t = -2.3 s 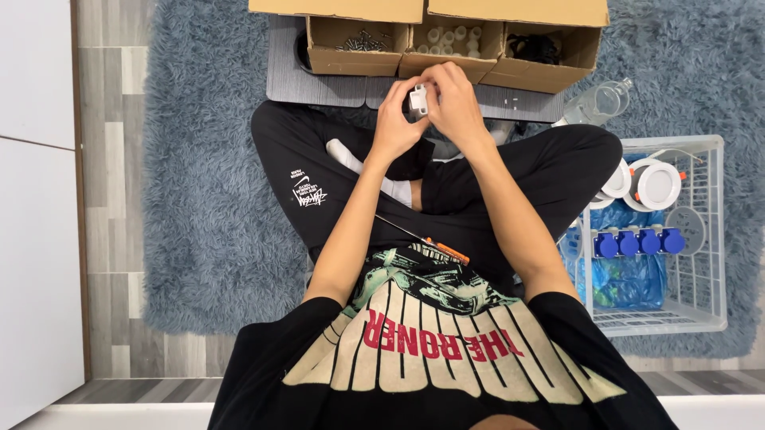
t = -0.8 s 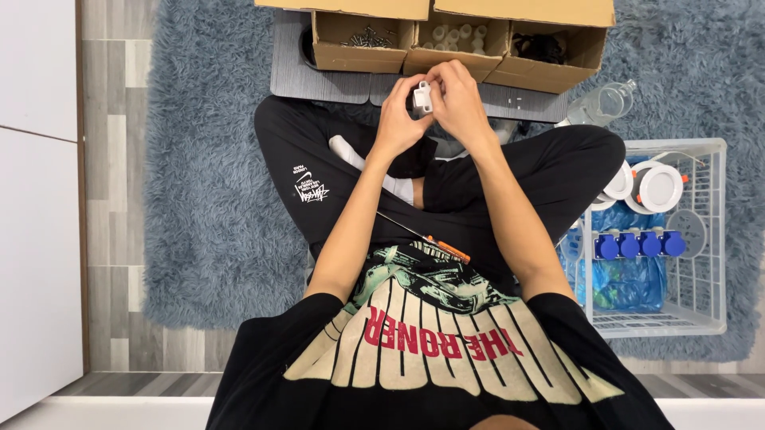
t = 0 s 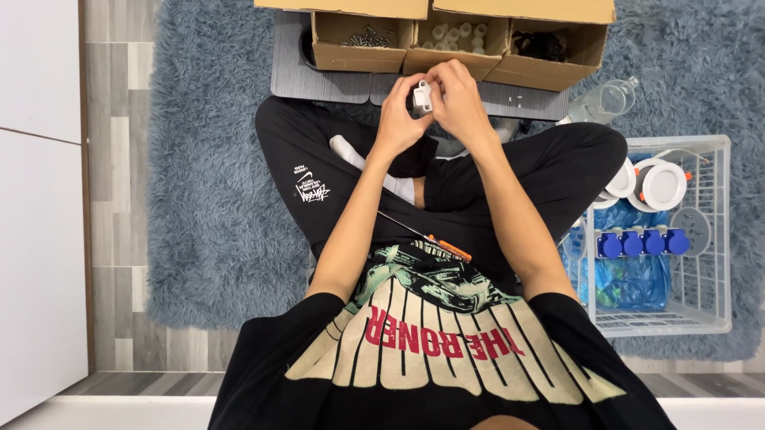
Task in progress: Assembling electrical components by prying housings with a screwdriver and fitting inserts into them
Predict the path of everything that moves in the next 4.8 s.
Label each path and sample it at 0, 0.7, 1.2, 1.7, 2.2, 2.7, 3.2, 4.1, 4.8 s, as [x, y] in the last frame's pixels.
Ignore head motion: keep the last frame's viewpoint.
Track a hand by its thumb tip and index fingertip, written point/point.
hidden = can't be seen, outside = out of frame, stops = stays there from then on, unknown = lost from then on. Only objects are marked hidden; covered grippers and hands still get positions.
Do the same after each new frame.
right hand: [435, 86]/[430, 80] [436, 86]/[431, 80] [437, 85]/[432, 80] [436, 86]/[432, 80] [437, 85]/[432, 79] [436, 86]/[431, 81] [434, 86]/[429, 81] [453, 101]/[449, 98] [450, 103]/[444, 99]

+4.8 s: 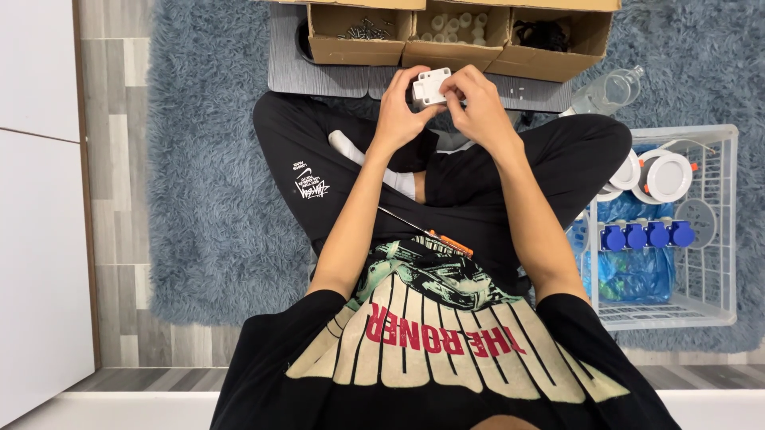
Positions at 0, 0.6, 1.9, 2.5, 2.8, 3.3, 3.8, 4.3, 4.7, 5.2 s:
white square plastic housing: [432, 87] [432, 86] [432, 84] [431, 83] [431, 81] [432, 81] [432, 83] [405, 98] [426, 97] [424, 98]
left hand: [441, 111]/[428, 72] [443, 110]/[428, 71] [442, 108]/[428, 70] [442, 108]/[428, 69] [442, 106]/[428, 67] [442, 105]/[428, 67] [438, 106]/[424, 68] [397, 86]/[403, 72] [429, 117]/[429, 94] [420, 110]/[413, 70]
right hand: [450, 97]/[443, 92] [450, 96]/[444, 92] [452, 95]/[446, 90] [450, 93]/[444, 89] [448, 91]/[443, 88] [448, 93]/[442, 88] [460, 86]/[457, 82] [457, 86]/[452, 85] [449, 93]/[437, 75] [426, 126]/[436, 71]

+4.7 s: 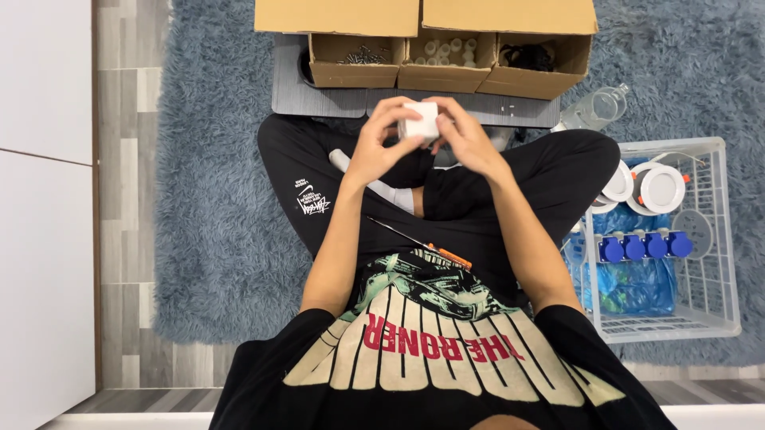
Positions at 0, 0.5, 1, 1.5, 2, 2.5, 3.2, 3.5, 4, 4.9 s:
white square plastic housing: [418, 121] [416, 121] [413, 132] [416, 129] [420, 130] [421, 128] [426, 126] [440, 121] [443, 119] [445, 126]
left hand: [422, 139]/[421, 117] [413, 132]/[406, 97] [402, 124]/[408, 105] [413, 135]/[409, 100] [416, 142]/[415, 104] [415, 137]/[409, 97] [423, 146]/[417, 103] [449, 178]/[444, 137] [480, 423]/[565, 427] outside
right hand: [440, 117]/[428, 102] [419, 146]/[426, 97] [419, 148]/[418, 114] [424, 144]/[425, 103] [429, 144]/[426, 109] [429, 143]/[433, 97] [429, 152]/[437, 92] [444, 141]/[450, 89] [449, 139]/[457, 87] [453, 147]/[461, 96]

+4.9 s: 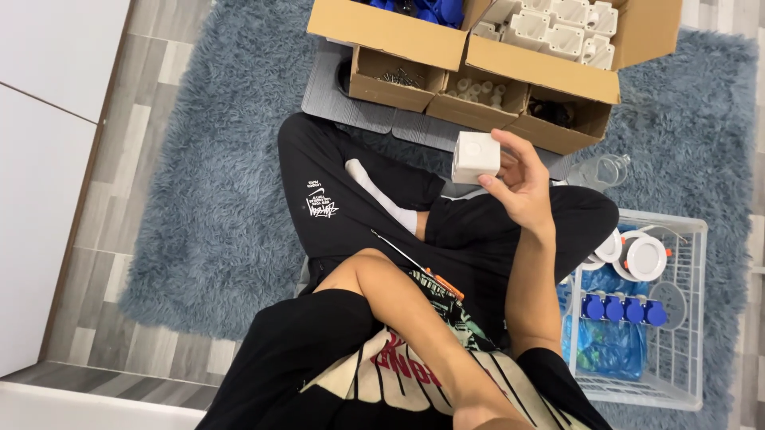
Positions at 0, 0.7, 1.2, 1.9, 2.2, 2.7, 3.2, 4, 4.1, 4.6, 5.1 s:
white square plastic housing: [476, 156] [496, 162] [458, 170] [457, 154] [457, 137] [500, 25] [496, 28] hidden hidden hidden hidden
white socket with blue cap: [592, 307] [592, 307] [592, 307] [592, 307] [592, 307] [592, 307] [592, 307] [592, 307] [592, 307] [613, 328] [695, 289]
left hand: outside [438, 231]/[420, 215] [448, 174]/[454, 133] [453, 171]/[453, 129] [445, 170]/[442, 125] [398, 167]/[399, 156] [405, 173]/[404, 167] [422, 197]/[409, 186] [427, 196]/[413, 185] [435, 211]/[425, 203] [457, 205]/[454, 196]
right hand: [479, 177]/[496, 132] [497, 185]/[519, 139] [457, 198]/[475, 148] [458, 179]/[463, 144] [467, 160]/[469, 126] [503, 25]/[520, 21] [491, 32]/[513, 14] [708, 303]/[722, 300] [725, 331]/[742, 329] [593, 328]/[616, 323] [658, 287]/[702, 291]

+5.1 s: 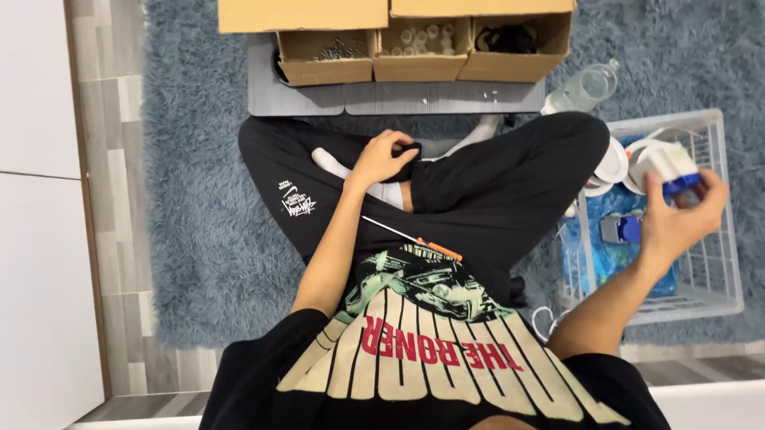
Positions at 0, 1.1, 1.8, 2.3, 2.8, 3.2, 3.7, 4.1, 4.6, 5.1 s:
white socket with blue cap: [674, 171] [351, 96] [357, 94] [358, 91] [356, 91] [358, 93] [359, 92] [360, 91] [365, 91] [353, 89]
small translucent white insert: hidden [339, 93] [344, 87] [347, 86] [345, 82] hidden hidden hidden [376, 32] hidden
left hand: [413, 153]/[409, 144] [365, 107]/[350, 81] [357, 85]/[350, 80] [351, 88]/[356, 75] [363, 82]/[345, 82] [351, 83]/[354, 78] [352, 88]/[361, 82] [353, 83]/[356, 78] [376, 36]/[371, 34] [373, 95]/[364, 77]
right hand: [643, 175]/[689, 166] [386, 115]/[388, 90] [380, 109]/[385, 76] [357, 109]/[367, 73] [356, 109]/[366, 74] [356, 108]/[366, 73] [357, 107]/[367, 72] [356, 107]/[366, 72] [357, 108]/[367, 70] [385, 159]/[387, 140]

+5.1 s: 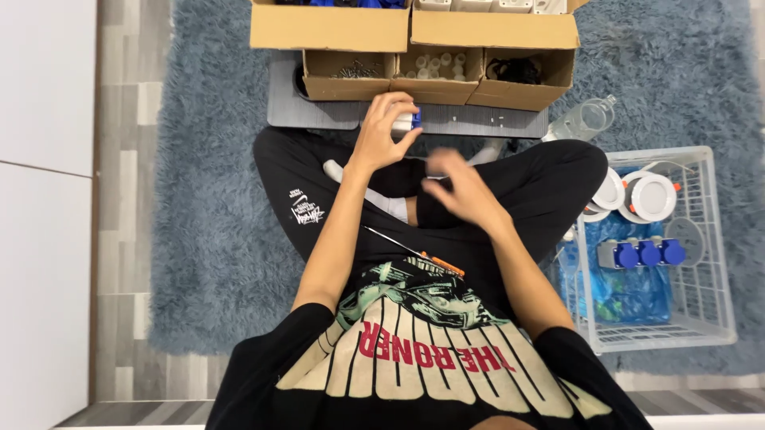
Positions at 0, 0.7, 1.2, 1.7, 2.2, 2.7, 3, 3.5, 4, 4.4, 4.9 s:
orange-handled screwdriver: [424, 256] [432, 244] [481, 145] [483, 141] [482, 138] [481, 138] [480, 139] [480, 138] [478, 137] [481, 136] [489, 134]
left hand: [422, 129]/[417, 111] [415, 129]/[412, 114] [406, 134]/[406, 112] [406, 133]/[405, 112] [411, 129]/[407, 112] [409, 129]/[405, 112] [408, 128]/[406, 110] [404, 133]/[405, 105] [402, 134]/[404, 106] [404, 134]/[404, 105] [409, 131]/[405, 103]
right hand: [426, 188]/[430, 170] [451, 254]/[446, 241] [517, 145]/[511, 142] [518, 136]/[512, 134] [518, 133]/[511, 131] [516, 132]/[509, 130] [511, 126]/[504, 137] [491, 147]/[499, 131] [499, 135]/[502, 124] [505, 127]/[502, 126] [509, 135]/[512, 128]

